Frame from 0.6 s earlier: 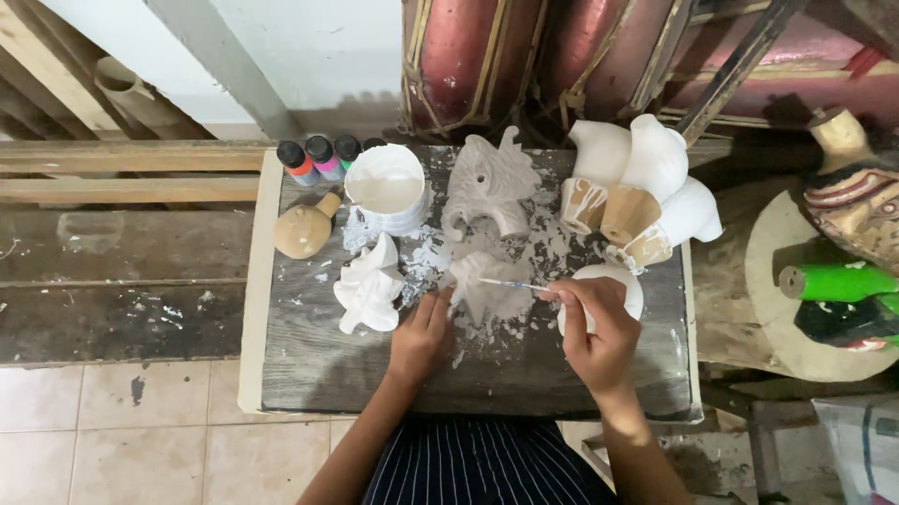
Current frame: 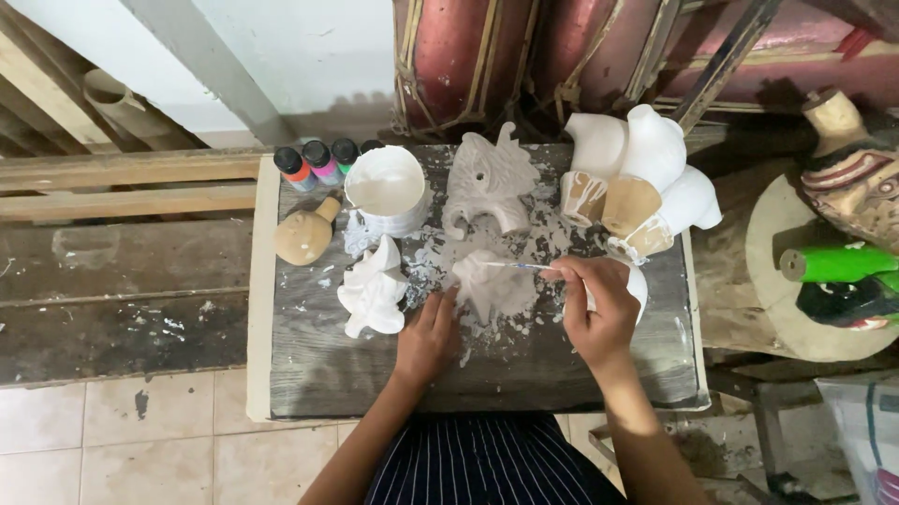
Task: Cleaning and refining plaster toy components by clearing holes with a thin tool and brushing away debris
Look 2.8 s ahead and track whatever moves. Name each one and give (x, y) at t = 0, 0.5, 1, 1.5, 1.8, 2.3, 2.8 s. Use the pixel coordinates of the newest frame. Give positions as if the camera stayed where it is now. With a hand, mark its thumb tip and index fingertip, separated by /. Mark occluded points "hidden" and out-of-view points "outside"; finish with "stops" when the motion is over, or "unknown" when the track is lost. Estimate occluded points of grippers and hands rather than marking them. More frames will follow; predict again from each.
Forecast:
thin paintbrush: (530, 267) (538, 279) (543, 278) (542, 277) (543, 273) (538, 285) (529, 295)
right hand: (569, 267)/(552, 267) (587, 285)/(567, 284) (592, 289)/(573, 286) (587, 287)/(570, 287) (587, 281)/(570, 278) (584, 292)/(565, 289) (573, 307)/(559, 299)

